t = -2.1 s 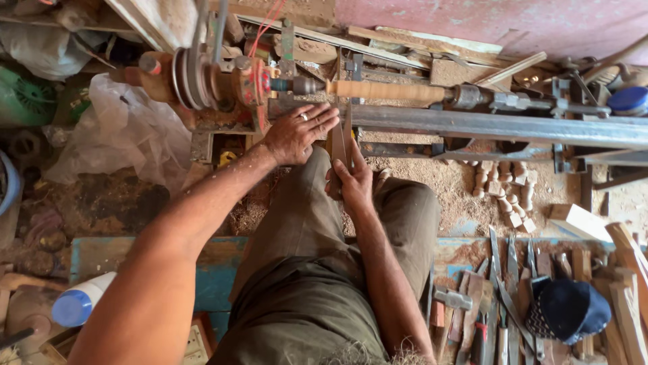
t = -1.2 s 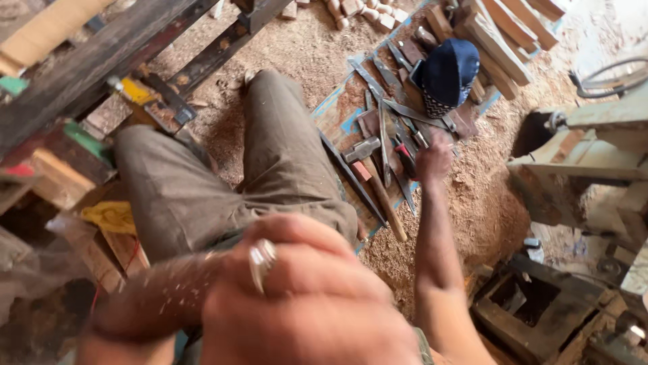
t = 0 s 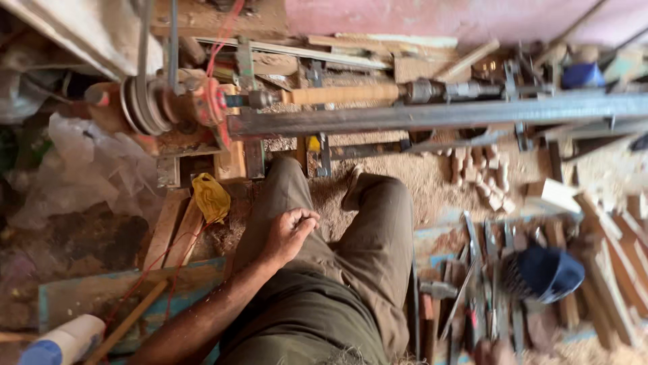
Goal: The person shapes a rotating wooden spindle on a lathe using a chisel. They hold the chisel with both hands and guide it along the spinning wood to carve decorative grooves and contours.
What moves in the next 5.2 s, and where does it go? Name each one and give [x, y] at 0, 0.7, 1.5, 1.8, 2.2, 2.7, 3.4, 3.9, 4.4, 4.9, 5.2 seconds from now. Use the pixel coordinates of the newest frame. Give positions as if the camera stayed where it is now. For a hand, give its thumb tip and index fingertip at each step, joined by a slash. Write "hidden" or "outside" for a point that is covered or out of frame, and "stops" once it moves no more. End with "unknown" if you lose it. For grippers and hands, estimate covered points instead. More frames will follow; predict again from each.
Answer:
long flat steel chisel: [415, 309] [415, 309] [415, 309] [415, 309] [415, 309] [415, 309] [414, 293] [324, 206] [326, 188] stops
pointed steel turning blades: [435, 230] [371, 162] [363, 161] [362, 160] [397, 183] [518, 301] [504, 298] stops
left hand: [313, 221]/[319, 220] [293, 207]/[299, 205] [304, 149]/[324, 127] [300, 153]/[322, 130] [300, 182]/[311, 155] [313, 216]/[317, 204] [315, 199]/[321, 180] [298, 154]/[322, 132] [296, 138]/[323, 132] stops
right hand: [482, 321]/[504, 314] [365, 193]/[363, 192] [350, 184]/[348, 173] [351, 184]/[367, 157] [386, 210]/[393, 192] [517, 321]/[510, 323] [396, 323]/[406, 310] [328, 247]/[344, 209] [333, 240]/[347, 211] stops

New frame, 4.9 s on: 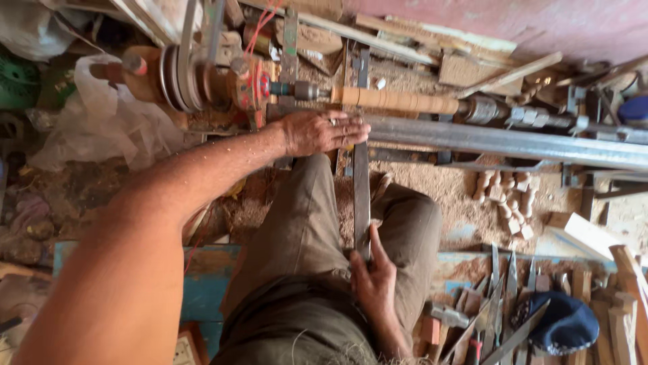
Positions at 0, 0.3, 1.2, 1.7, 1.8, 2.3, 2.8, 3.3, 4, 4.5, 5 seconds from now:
long flat steel chisel: [361, 198] [363, 194] [363, 191] [369, 190] [369, 189] [366, 188] [370, 188] [377, 187] [366, 188] stops
right hand: [354, 252]/[374, 222] [354, 250]/[375, 221] [353, 248]/[373, 221] [362, 246]/[380, 219] [365, 247]/[383, 220] [358, 250]/[376, 221] [368, 248]/[385, 220] [381, 247]/[392, 217] [359, 248]/[378, 219] [354, 251]/[373, 222] [355, 251]/[373, 223]

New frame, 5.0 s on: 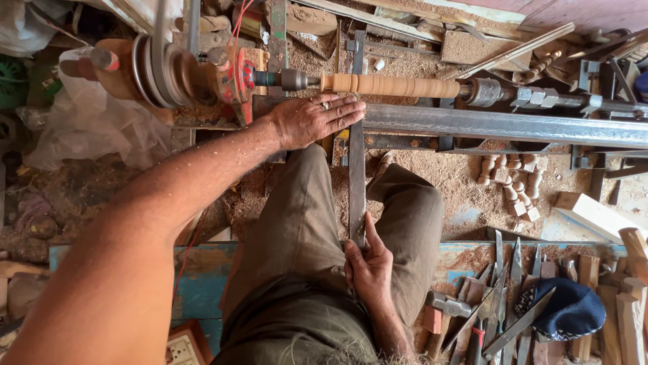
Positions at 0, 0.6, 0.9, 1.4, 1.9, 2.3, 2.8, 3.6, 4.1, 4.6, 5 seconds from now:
long flat steel chisel: [356, 180] [362, 180] [361, 180] [360, 181] [356, 178] [363, 185] [371, 182] [383, 180] [379, 181] [375, 181] [382, 178]
right hand: [349, 245]/[369, 215] [363, 242]/[379, 211] [361, 242]/[376, 210] [359, 242]/[376, 212] [352, 240]/[369, 210] [357, 241]/[377, 209] [367, 236]/[385, 208] [390, 238]/[402, 206] [384, 238]/[398, 206] [374, 242]/[390, 211] [389, 238]/[400, 205]

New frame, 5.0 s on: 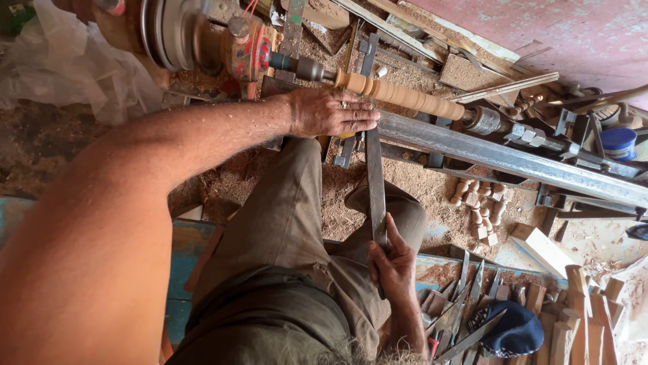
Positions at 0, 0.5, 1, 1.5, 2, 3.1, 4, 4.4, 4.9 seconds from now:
long flat steel chisel: [376, 186] [375, 182] [370, 197] [398, 196] [399, 198] [405, 198] [402, 201] [397, 201] [393, 197]
left hand: [346, 117]/[377, 123] [349, 117]/[375, 119] [341, 134]/[376, 128] [376, 133]/[414, 132] [376, 132]/[410, 134] [368, 135]/[414, 138] [366, 135]/[408, 138] [364, 139]/[408, 139] [373, 135]/[406, 134]
right hand: [372, 245]/[387, 214] [371, 241]/[387, 211] [359, 251]/[381, 224] [385, 248]/[405, 223] [388, 254]/[405, 229] [395, 258]/[412, 232] [394, 258]/[409, 231] [387, 258]/[402, 233] [380, 254]/[398, 229]

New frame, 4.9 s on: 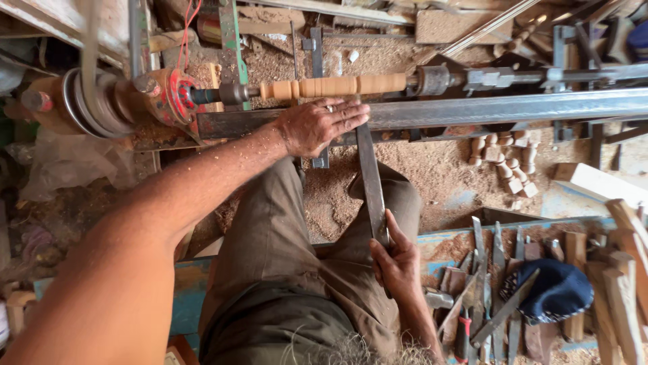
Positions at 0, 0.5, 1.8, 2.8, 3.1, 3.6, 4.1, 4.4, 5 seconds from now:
long flat steel chisel: [372, 184] [381, 180] [380, 183] [380, 180] [387, 182] [384, 182] [385, 183] [381, 185] [374, 185]
left hand: [334, 127]/[364, 117] [336, 122]/[374, 117] stops
right hand: [372, 244]/[388, 213] [383, 241]/[399, 210] [381, 245]/[397, 215] [378, 244]/[395, 215] [390, 243]/[404, 212] [388, 244]/[401, 215] [394, 246]/[407, 216] [384, 248]/[397, 219] [372, 247]/[388, 218]

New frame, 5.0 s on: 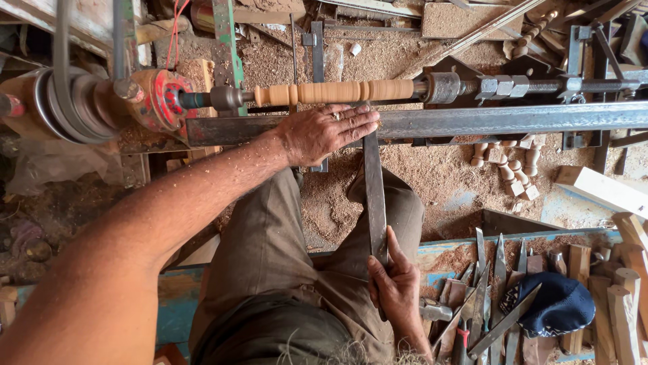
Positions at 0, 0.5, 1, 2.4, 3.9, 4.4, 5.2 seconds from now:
long flat steel chisel: [375, 195] [376, 193] [374, 189] [396, 179] [388, 185] stops
right hand: [371, 260]/[389, 229] [373, 254]/[391, 223] [368, 250]/[386, 219] [411, 242]/[418, 207] [391, 247]/[404, 214] [397, 244]/[412, 213] [392, 248]/[408, 215]

